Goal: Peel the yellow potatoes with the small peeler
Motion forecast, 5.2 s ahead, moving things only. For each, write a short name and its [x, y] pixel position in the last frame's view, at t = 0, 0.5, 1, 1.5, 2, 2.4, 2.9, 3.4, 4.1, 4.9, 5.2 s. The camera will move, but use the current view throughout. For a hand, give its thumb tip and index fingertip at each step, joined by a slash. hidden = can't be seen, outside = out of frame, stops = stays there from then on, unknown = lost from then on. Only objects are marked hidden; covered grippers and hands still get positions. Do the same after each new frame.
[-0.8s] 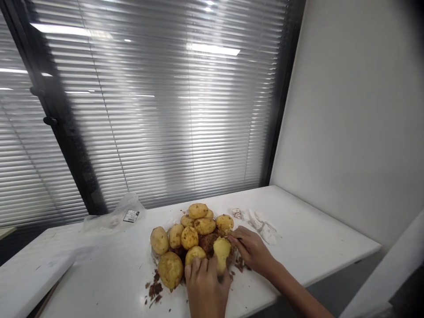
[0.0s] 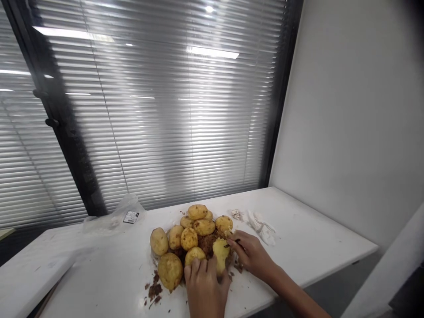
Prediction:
small dark peeler: [232, 243] [235, 243] [232, 237] [232, 242] [233, 243] [232, 241] [229, 243] [225, 245] [219, 238] [231, 234] [234, 237]
right hand: [230, 240]/[228, 249] [232, 237]/[230, 247] [231, 239]/[229, 247] [231, 238]/[229, 246] [230, 239]/[230, 249] [230, 237]/[230, 248] [228, 239]/[229, 250] [223, 239]/[224, 250] [215, 230]/[220, 244] [225, 233]/[227, 244] [229, 233]/[230, 244]

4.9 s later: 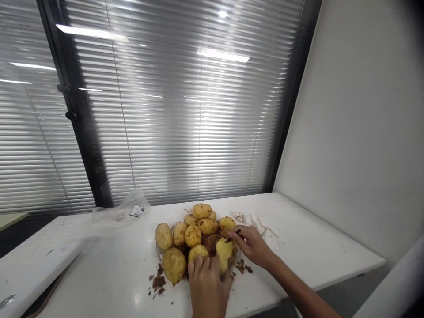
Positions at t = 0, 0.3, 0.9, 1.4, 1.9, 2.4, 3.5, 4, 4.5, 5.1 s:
small dark peeler: [234, 235] [237, 238] [232, 213] [235, 216] [239, 210] [233, 225] [232, 227] [234, 241] [237, 225] [231, 222]
pale peeled potato with a narrow waist: [224, 254] [224, 254] [223, 257] [225, 265] [220, 241] [223, 250] stops
left hand: [219, 268]/[220, 262] [218, 268]/[220, 262] [216, 270]/[217, 260] [219, 262]/[212, 258] [218, 244]/[219, 235] [215, 254]/[217, 245] [203, 256]/[210, 249] [203, 256]/[210, 249] [204, 256]/[211, 249] [205, 250]/[214, 249]
right hand: [229, 233]/[230, 244] [232, 233]/[233, 244] [229, 209]/[227, 219] [234, 207]/[231, 218] [238, 202]/[234, 212] [229, 218]/[231, 233] [228, 224]/[232, 232] [232, 240]/[232, 240] [234, 222]/[237, 226] [230, 218]/[231, 223]

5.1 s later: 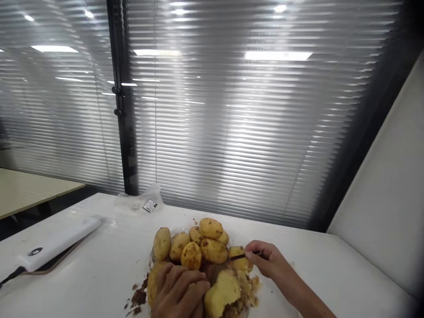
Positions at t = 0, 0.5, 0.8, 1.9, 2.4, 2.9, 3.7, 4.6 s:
small dark peeler: [244, 255] [250, 244] [253, 244] [251, 249] [249, 250] [252, 247] [249, 248] [232, 256]
oval yellow potato with brown spots: [211, 228] [213, 226] [213, 227] [213, 230] [210, 227] [218, 262] [216, 274] [217, 271]
left hand: [195, 284]/[207, 289] [219, 223]/[218, 216] [219, 235]/[217, 217] [209, 242]/[208, 225] [210, 239]/[204, 226] [214, 282]/[212, 257] [211, 279]/[214, 255] [210, 280]/[214, 278]
right hand: [244, 250]/[245, 256] [250, 243]/[248, 245] [252, 243]/[250, 239] [250, 245]/[251, 241] [247, 246]/[248, 246] [250, 244]/[251, 244] [249, 244]/[250, 243] [233, 250]/[232, 255]

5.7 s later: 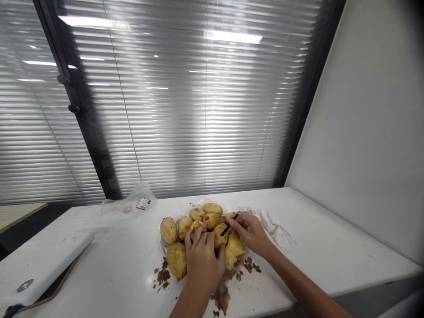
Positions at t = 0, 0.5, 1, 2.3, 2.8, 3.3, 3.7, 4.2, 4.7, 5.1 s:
small dark peeler: [229, 225] [228, 224] [229, 221] [228, 225] [230, 215] [227, 226] [226, 223] [227, 218] stops

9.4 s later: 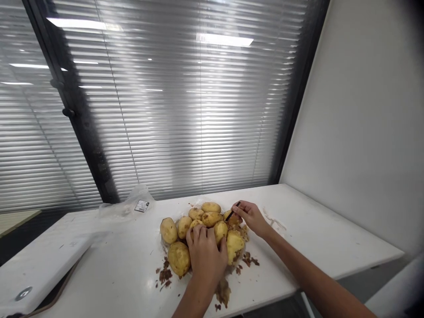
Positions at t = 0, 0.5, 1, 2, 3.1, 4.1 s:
small dark peeler: [232, 213] [228, 219] [231, 214] [228, 222] [232, 215] [234, 214]

